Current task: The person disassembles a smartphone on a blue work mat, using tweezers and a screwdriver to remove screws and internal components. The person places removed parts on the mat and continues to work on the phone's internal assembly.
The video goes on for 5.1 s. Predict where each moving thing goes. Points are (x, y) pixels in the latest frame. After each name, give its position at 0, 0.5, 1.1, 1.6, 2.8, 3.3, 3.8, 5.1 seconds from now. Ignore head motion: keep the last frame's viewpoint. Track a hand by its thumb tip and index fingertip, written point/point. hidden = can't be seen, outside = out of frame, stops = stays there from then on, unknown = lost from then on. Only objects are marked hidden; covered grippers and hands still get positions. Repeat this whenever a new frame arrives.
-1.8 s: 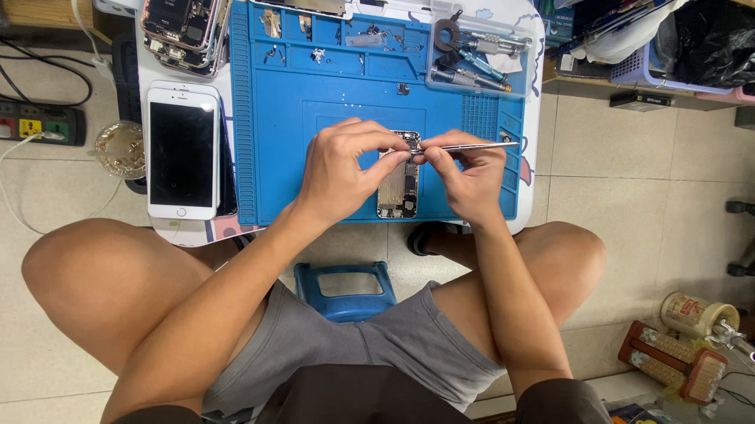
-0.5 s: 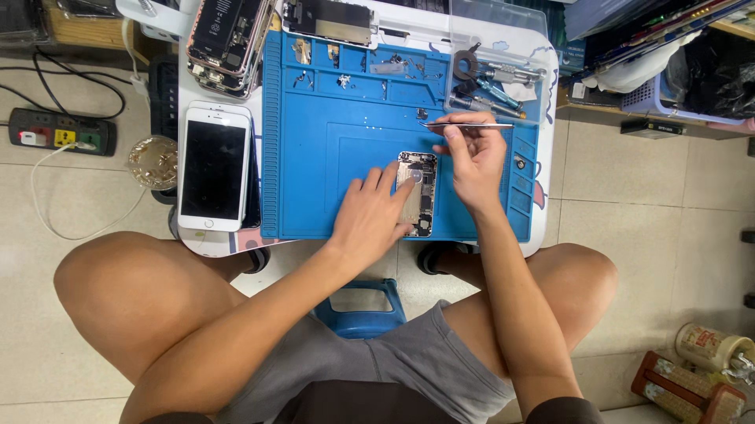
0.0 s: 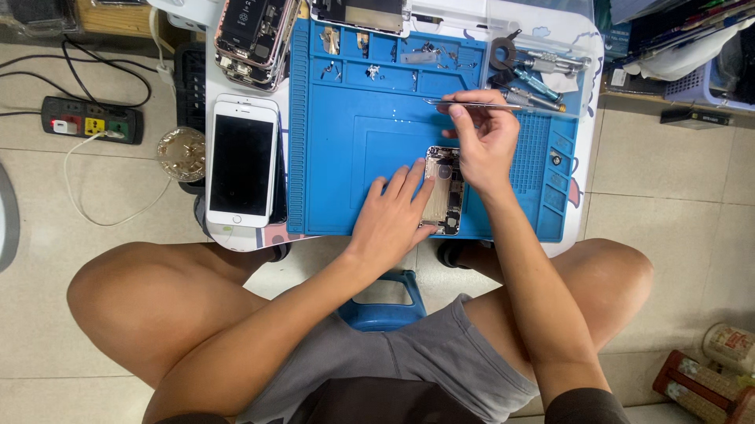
metal tweezers: (474, 105) (442, 111) (437, 113) (438, 114) (477, 151) (479, 151) (481, 151) (438, 116)
small metal bracket: hidden hidden hidden hidden (444, 154) (444, 154) (444, 154) (399, 115)
right hand: (453, 105)/(455, 100) (429, 110)/(426, 106) (425, 113)/(421, 107) (425, 113)/(423, 107) (460, 155)/(458, 147) (461, 156)/(457, 148) (466, 154)/(461, 149) (427, 118)/(423, 112)

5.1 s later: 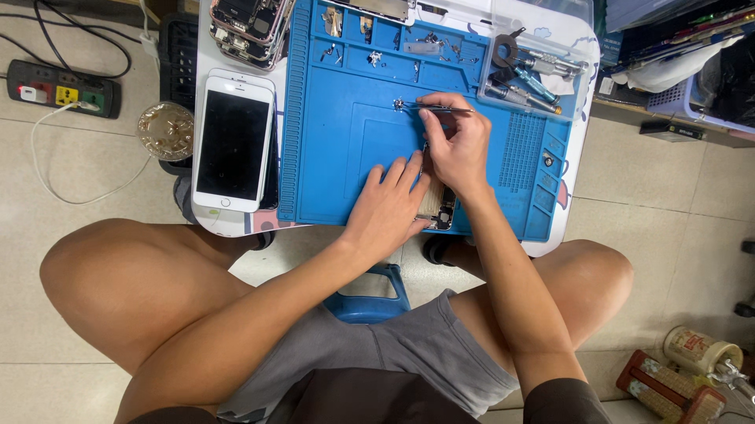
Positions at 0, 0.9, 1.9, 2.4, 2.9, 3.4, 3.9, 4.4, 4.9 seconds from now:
metal tweezers: (439, 108) (436, 112) (437, 113) (527, 154) (535, 201) stops
light blue precision screwdriver: (533, 85) (533, 85) (533, 85) (533, 85) (533, 85) (533, 85) (534, 84) (538, 88) (540, 122)
left hand: (426, 223)/(425, 176) (428, 223)/(426, 175) (427, 222)/(427, 174) (426, 228)/(428, 173) (437, 200)/(432, 153) (435, 196)/(431, 153) (436, 196)/(433, 147) stops
right hand: (427, 109)/(424, 103) (427, 110)/(424, 102) (430, 109)/(427, 100) (499, 139)/(500, 135) (494, 183)/(482, 180) (519, 161)/(512, 149) (537, 95)/(543, 79) (540, 97)/(546, 84) (539, 124)/(540, 117)

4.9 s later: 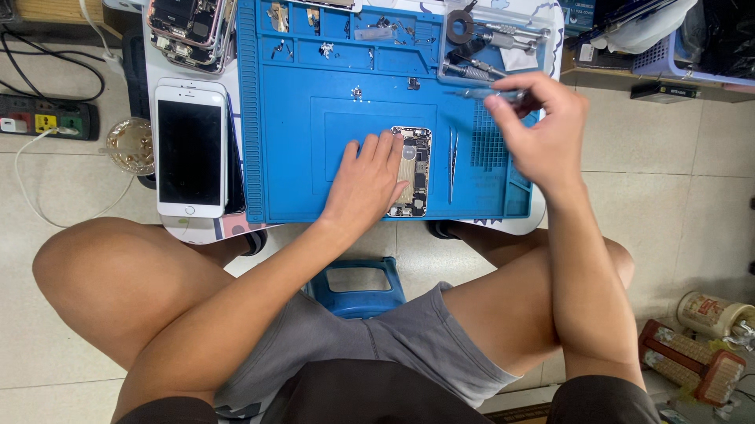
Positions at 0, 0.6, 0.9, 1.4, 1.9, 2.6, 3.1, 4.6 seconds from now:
light blue precision screwdriver: (493, 94) (450, 109) (429, 118) (427, 120) (423, 122) (417, 114) (409, 108) (413, 121)
right hand: (492, 97)/(492, 89) (442, 108)/(440, 106) (423, 119)/(420, 115) (422, 122)/(419, 118) (413, 123)/(413, 119) (411, 107)/(420, 110) (411, 106)/(408, 96) (406, 123)/(405, 109)

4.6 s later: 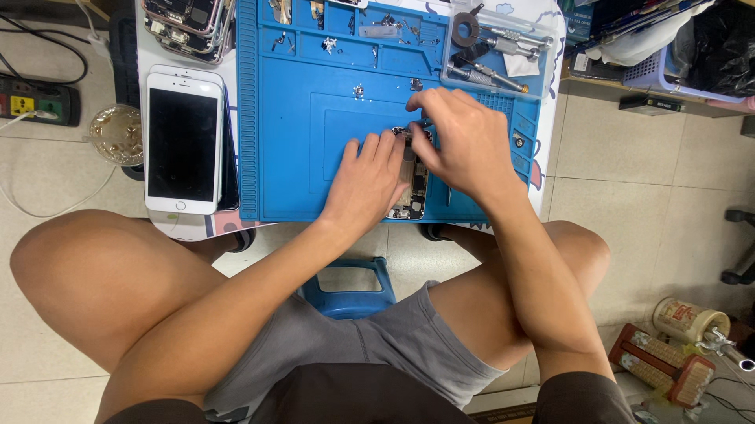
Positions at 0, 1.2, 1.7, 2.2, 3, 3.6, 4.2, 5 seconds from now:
light blue precision screwdriver: (419, 121) (424, 124) (421, 122) (425, 121) (473, 117) (524, 81) (509, 60) (509, 60)
left hand: (406, 184)/(398, 139) (405, 185)/(398, 141) (406, 184)/(396, 142) (405, 184)/(398, 142) (410, 142)/(409, 135) (408, 138)/(408, 138) (402, 143)/(405, 139) (362, 171)/(364, 166)
right hand: (412, 123)/(411, 109) (417, 127)/(408, 106) (419, 134)/(413, 116) (421, 129)/(418, 112) (456, 113)/(475, 95) (510, 59)/(519, 64) (504, 64)/(511, 50) (463, 140)/(473, 135)

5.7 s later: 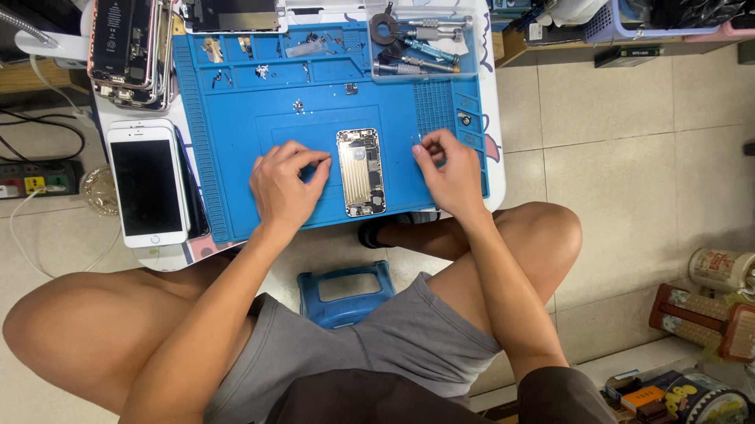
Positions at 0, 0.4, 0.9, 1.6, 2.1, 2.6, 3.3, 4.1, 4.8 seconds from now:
metal tweezers: (425, 159) (442, 161) (422, 169) (391, 159) (398, 174) (406, 164) (415, 123) (303, 130) (283, 133)
left hand: (325, 157)/(328, 158) (323, 158)/(327, 159) (325, 162)/(328, 160) (322, 161)/(326, 161) (325, 161)/(328, 162) (328, 155)/(328, 157) (343, 164)/(343, 163) (332, 161)/(333, 157) (328, 163)/(330, 162)
right hand: (417, 146)/(422, 147) (433, 151)/(433, 147) (424, 135)/(415, 144) (410, 146)/(414, 155) (405, 144)/(410, 151) (412, 140)/(407, 147) (404, 132)/(404, 128) (402, 138)/(394, 141) (376, 158)/(373, 157)

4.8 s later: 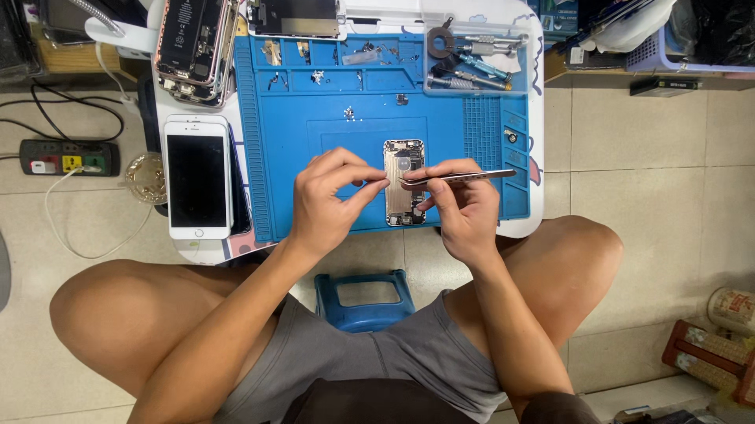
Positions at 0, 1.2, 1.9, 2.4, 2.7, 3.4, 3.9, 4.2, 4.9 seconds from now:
metal tweezers: (460, 177) (446, 181) (448, 182) (447, 181) (448, 184) (446, 181) (444, 180) (443, 178) (434, 117)
left hand: (383, 177)/(387, 176) (390, 188)/(391, 191) (385, 187)/(387, 192) (388, 189)/(390, 195) (388, 191)/(391, 195) (390, 192)/(393, 194) (389, 189)/(393, 194) (388, 190)/(392, 188) (401, 214)/(397, 172)
right hand: (433, 177)/(429, 176) (417, 187)/(415, 185) (419, 189)/(416, 185) (418, 189)/(415, 185) (418, 190)/(416, 187) (419, 188)/(416, 184) (414, 188)/(410, 185) (416, 186)/(411, 182) (407, 115)/(402, 114)

